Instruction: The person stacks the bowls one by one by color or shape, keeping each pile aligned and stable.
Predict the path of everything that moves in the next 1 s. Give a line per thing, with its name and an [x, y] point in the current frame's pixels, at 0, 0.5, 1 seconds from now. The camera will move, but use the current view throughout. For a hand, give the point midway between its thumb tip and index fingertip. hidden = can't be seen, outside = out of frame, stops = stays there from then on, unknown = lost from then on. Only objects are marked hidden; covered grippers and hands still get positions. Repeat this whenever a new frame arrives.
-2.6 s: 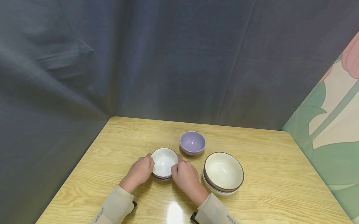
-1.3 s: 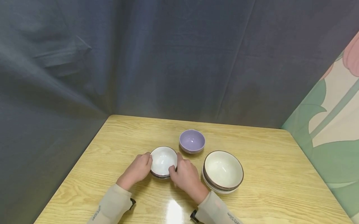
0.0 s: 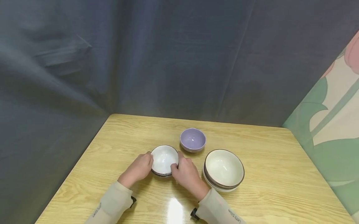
left hand: [157, 156] [156, 151] [167, 128]
right hand: [181, 157] [181, 156] [186, 168]

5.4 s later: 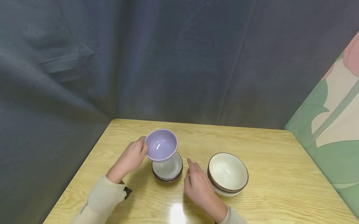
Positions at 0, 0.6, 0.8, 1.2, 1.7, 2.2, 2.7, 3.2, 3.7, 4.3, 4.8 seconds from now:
purple bowl: [161, 146] [167, 159] stops
left hand: [152, 143] [158, 152] stops
right hand: [192, 167] [191, 164] [190, 163] [188, 163] [188, 164] [184, 163] [183, 163] [184, 160] stops

